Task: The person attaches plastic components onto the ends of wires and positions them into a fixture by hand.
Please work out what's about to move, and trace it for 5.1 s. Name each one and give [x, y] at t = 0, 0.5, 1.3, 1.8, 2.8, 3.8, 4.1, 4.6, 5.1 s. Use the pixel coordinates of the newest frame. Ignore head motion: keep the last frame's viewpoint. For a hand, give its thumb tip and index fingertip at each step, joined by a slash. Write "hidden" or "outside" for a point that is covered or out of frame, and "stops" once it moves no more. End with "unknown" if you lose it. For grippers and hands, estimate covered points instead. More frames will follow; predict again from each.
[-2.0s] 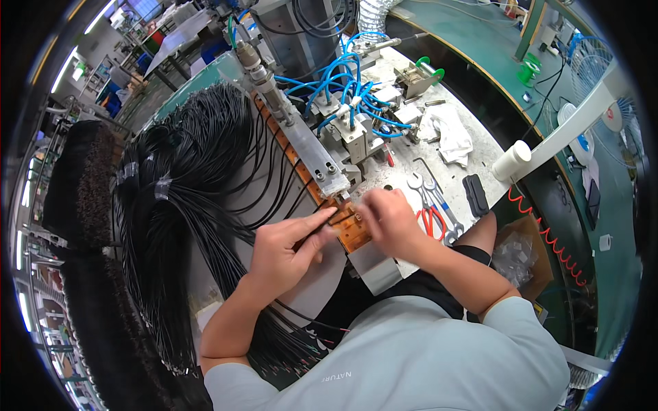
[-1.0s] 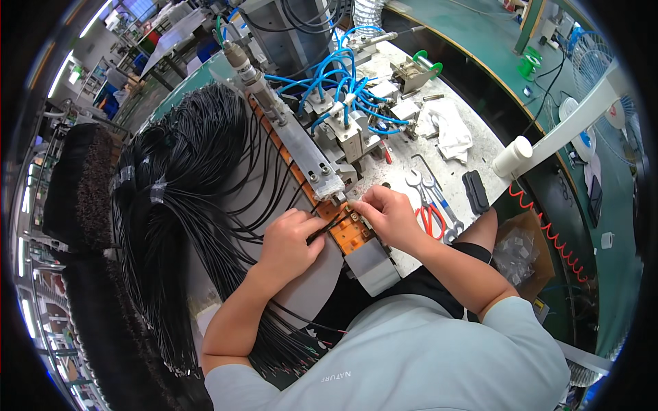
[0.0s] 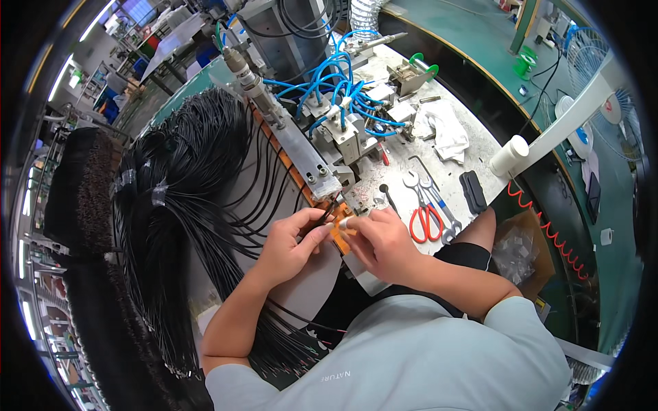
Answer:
right hand: [346, 237]/[349, 230] [342, 235]/[342, 230] [340, 235]/[341, 234] [344, 237]/[347, 235] [357, 204]/[362, 208] [345, 237]/[343, 229] [346, 237]/[346, 230] [345, 238]/[345, 232] [344, 231]/[343, 227]

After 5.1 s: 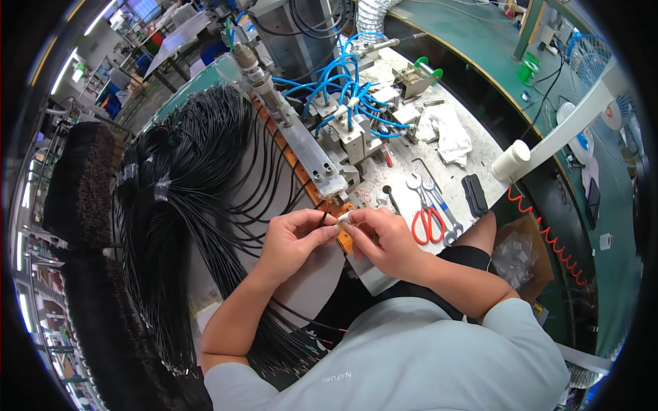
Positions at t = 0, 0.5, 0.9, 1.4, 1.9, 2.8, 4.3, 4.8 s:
black cable with stripped end: [323, 226] [325, 230] [323, 231] [333, 226] [338, 222] hidden hidden hidden
right hand: [349, 231]/[348, 226] [349, 236]/[349, 227] [343, 233]/[349, 220] [360, 207]/[366, 210] [359, 205]/[367, 207] [365, 235]/[370, 231] [348, 236]/[348, 228] [346, 231]/[351, 223]

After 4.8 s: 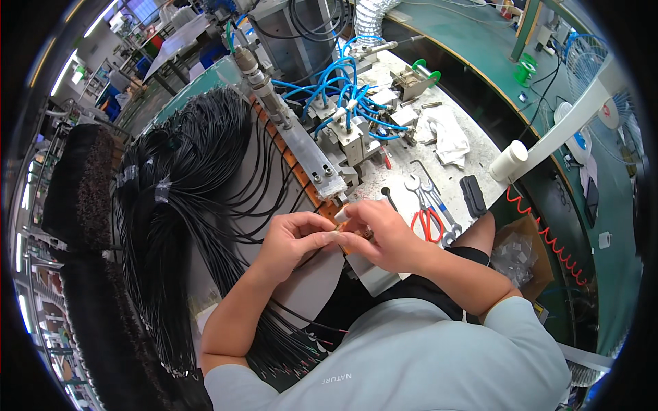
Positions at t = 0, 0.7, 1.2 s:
black cable with stripped end: [323, 234] [333, 222] [334, 224]
left hand: [333, 235]/[336, 228] [317, 235]/[320, 229] [316, 240]/[320, 235]
right hand: [345, 231]/[350, 224] [355, 203]/[362, 209] [357, 208]/[365, 211]

